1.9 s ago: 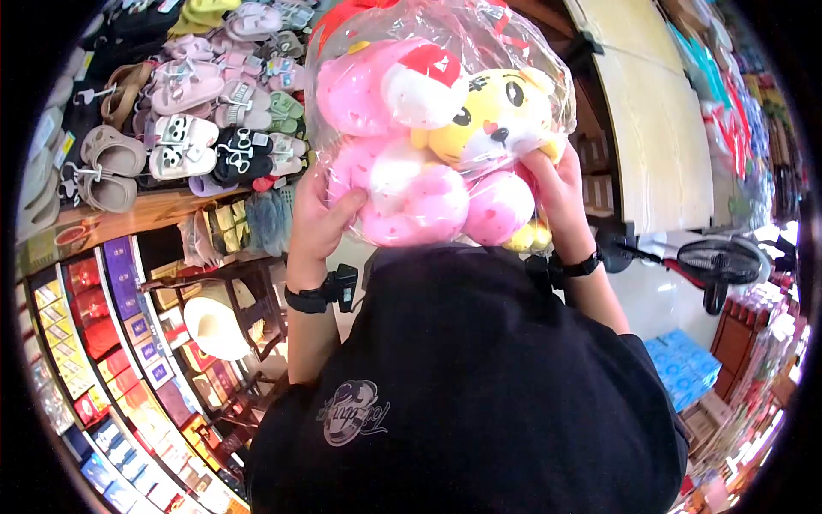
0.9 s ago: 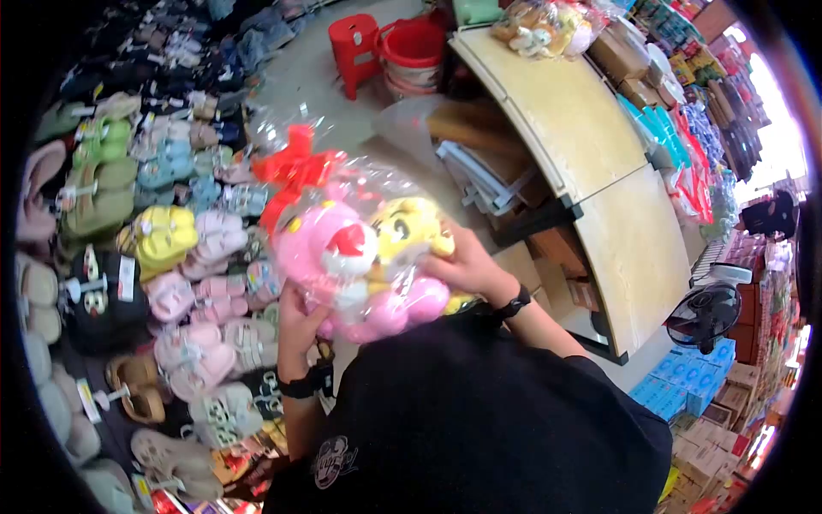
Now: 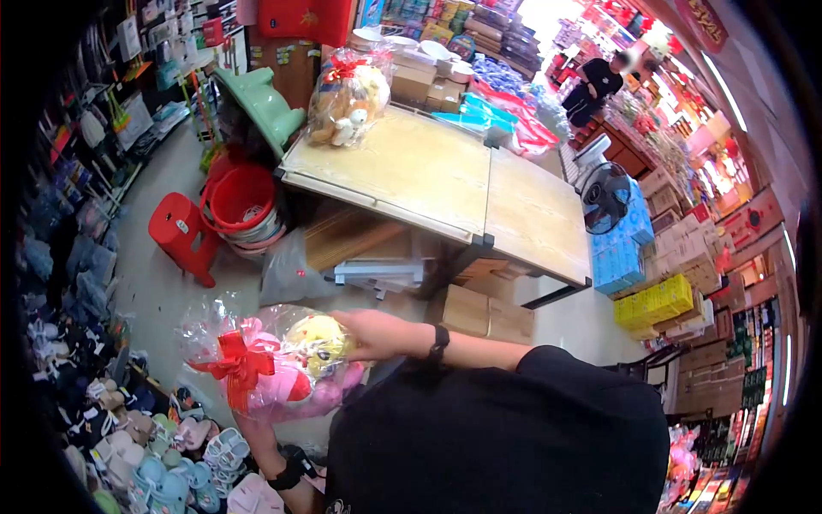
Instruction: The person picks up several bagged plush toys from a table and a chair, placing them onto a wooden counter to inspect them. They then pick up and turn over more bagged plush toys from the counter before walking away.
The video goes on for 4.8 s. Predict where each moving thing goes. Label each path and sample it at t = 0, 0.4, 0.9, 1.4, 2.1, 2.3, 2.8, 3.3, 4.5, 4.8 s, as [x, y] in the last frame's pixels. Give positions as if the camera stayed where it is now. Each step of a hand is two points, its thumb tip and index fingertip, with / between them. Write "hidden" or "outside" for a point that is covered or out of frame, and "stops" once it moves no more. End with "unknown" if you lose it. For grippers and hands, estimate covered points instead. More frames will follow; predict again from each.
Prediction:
bagged pink and yellow plush toys: [293, 364] [288, 330] [237, 278] [289, 143] [321, 132] [319, 134] [318, 124] [332, 127] stops
left hand: [264, 397]/[244, 382] [256, 355]/[244, 336] [207, 327]/[191, 315] [249, 186]/[247, 168] [307, 145]/[297, 126] [312, 151]/[300, 126] [307, 153]/[300, 132] [287, 187]/[296, 166] [304, 314]/[304, 304] [354, 328]/[355, 322]
right hand: [341, 357]/[327, 321] [342, 329]/[342, 304] [279, 275]/[269, 255] [328, 163]/[324, 148] [336, 158]/[352, 148] [330, 159]/[346, 146] [337, 171]/[349, 168] [326, 358]/[332, 365] [300, 436]/[297, 439] [343, 446]/[337, 448]

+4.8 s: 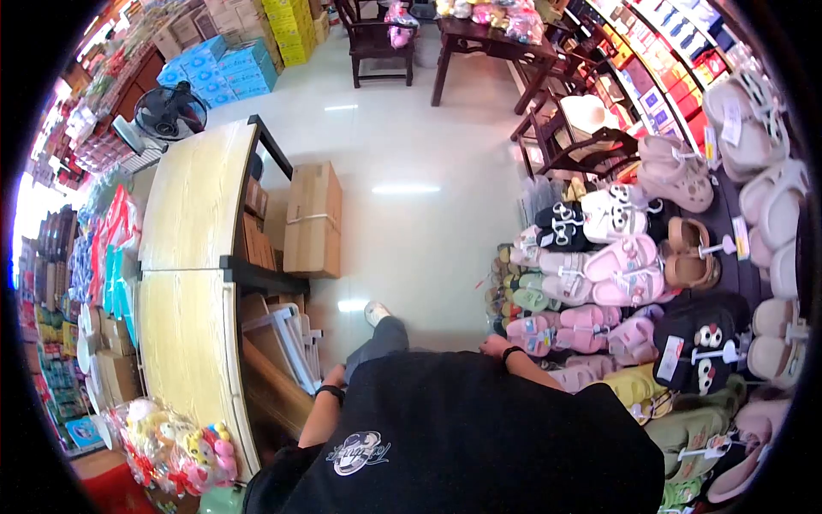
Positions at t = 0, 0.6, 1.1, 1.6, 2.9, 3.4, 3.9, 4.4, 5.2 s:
bagged penguin and panda plush toys: [401, 33] [401, 33] [401, 33] [401, 33] [401, 33] [401, 33] [401, 33] [401, 33] [395, 3]
bagged red and blue plush toys: [399, 14] [399, 14] [399, 14] [399, 14] [399, 14] [399, 14] [399, 14] [398, 20] [386, 25]
left hand: [358, 375]/[351, 372] [325, 281]/[328, 281] [339, 228]/[344, 233] [344, 184]/[341, 191] [359, 75]/[359, 81] [348, 29]/[349, 34] [364, 13]/[365, 17] [371, 2]/[369, 6] outside
right hand: [479, 349]/[483, 352] [468, 279]/[469, 287] [480, 195]/[480, 201] [443, 122]/[445, 128] [425, 42]/[426, 45] [426, 15]/[427, 19] [416, 11]/[417, 15] [395, 6]/[405, 9] outside

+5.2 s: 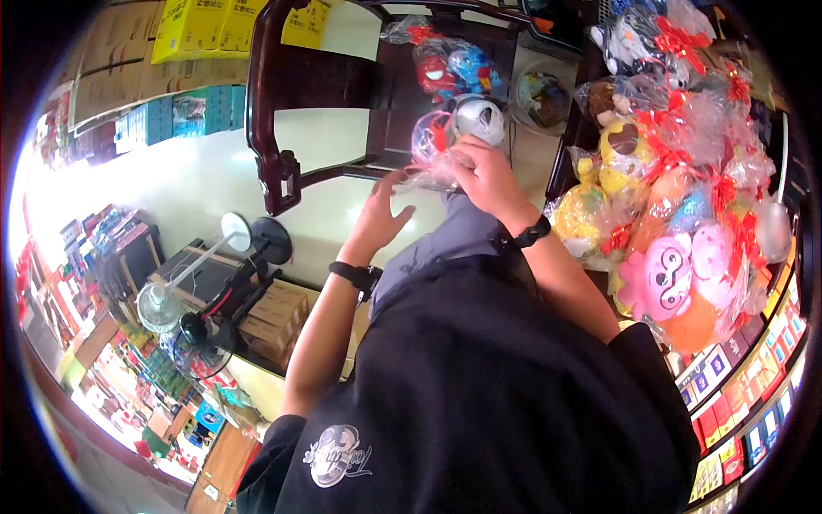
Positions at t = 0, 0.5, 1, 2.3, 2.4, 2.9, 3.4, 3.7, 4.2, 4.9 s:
bagged penguin and panda plush toys: [456, 135] [425, 258] [381, 383] [320, 426] [326, 433] [356, 447] [353, 474] [361, 472] [362, 470] [367, 477]
left hand: [413, 205]/[404, 173] [409, 316]/[396, 294] [363, 415]/[357, 411] [324, 461]/[320, 458] [329, 464]/[328, 463] [349, 467]/[343, 465] [371, 479]/[361, 476] [379, 481]/[371, 476] [377, 478]/[377, 474] [379, 474]/[381, 471]
right hand: [455, 163]/[454, 154] [400, 340]/[396, 326] [378, 425]/[355, 415] [319, 430]/[291, 427] [321, 441]/[303, 440] [340, 449]/[341, 448] [332, 480]/[335, 478] [336, 474]/[340, 471] [348, 469]/[347, 463] [355, 481]/[352, 479]

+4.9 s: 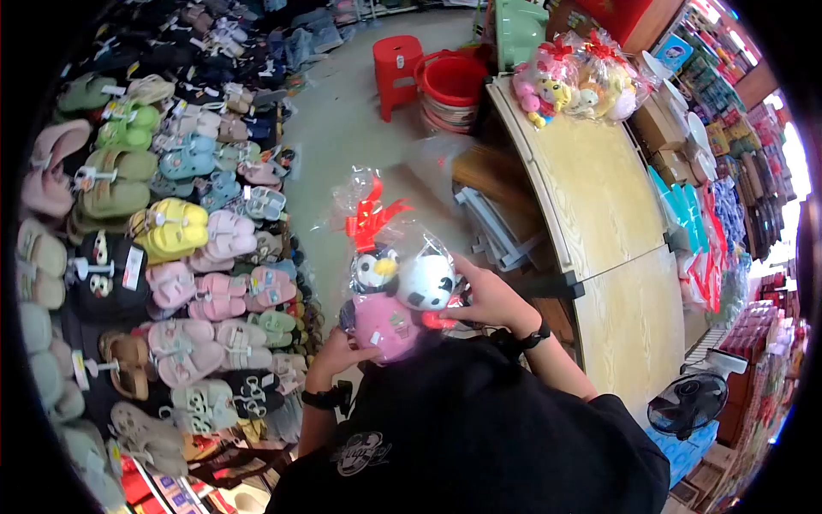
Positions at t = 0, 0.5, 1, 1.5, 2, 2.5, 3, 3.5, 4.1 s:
bagged penguin and panda plush toys: [401, 293] [368, 136] [486, 53] [538, 46] [535, 57] [528, 53] [519, 58] [517, 66] [525, 73]
left hand: [379, 354]/[371, 319] [338, 199]/[336, 166] [439, 89]/[448, 61] [503, 60]/[511, 48] [515, 58]/[523, 50] [509, 59]/[521, 45] [482, 62]/[498, 45] [499, 83]/[526, 73] [502, 98]/[529, 86]
right hand: [444, 315]/[446, 255] [413, 176]/[426, 143] [500, 112]/[530, 101] [535, 90]/[563, 88] [528, 104]/[548, 101] [520, 98]/[526, 101] [415, 187]/[416, 199] [317, 223]/[318, 229] [334, 227]/[329, 228]

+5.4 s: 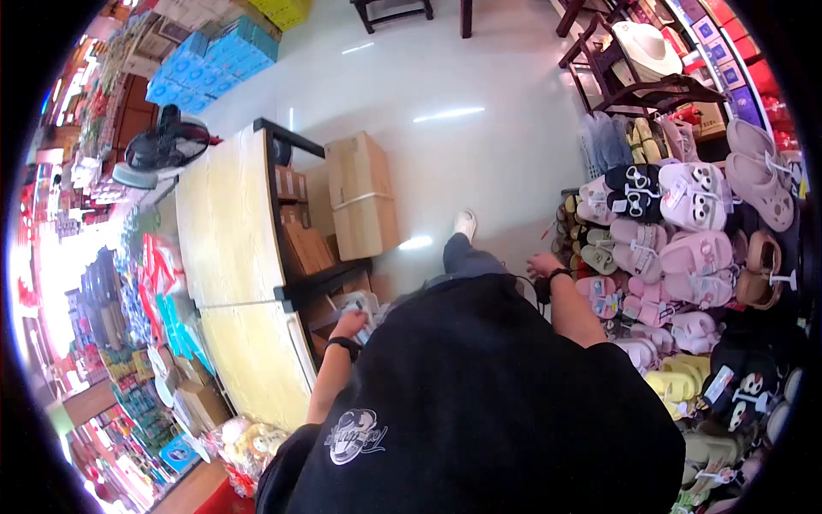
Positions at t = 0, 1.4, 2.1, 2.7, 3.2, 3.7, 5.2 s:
left hand: [367, 314]/[365, 318] [355, 72]/[361, 74] [330, 108]/[327, 118] [336, 12]/[340, 15] [331, 11]/[331, 15] outside outside
right hand: [525, 259]/[523, 261] [444, 48]/[447, 54] [466, 38]/[468, 43] [479, 12]/[485, 16] outside outside outside

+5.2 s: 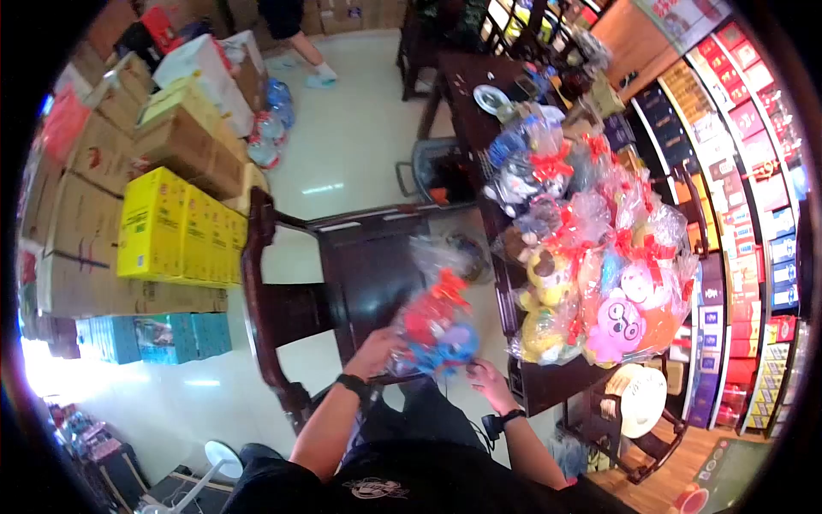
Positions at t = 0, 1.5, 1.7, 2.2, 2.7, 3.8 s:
bagged red and blue plush toys: [437, 328] outside outside outside outside outside
left hand: [404, 345]/[410, 334] outside outside outside outside outside
right hand: [479, 368]/[475, 364] outside outside outside unknown

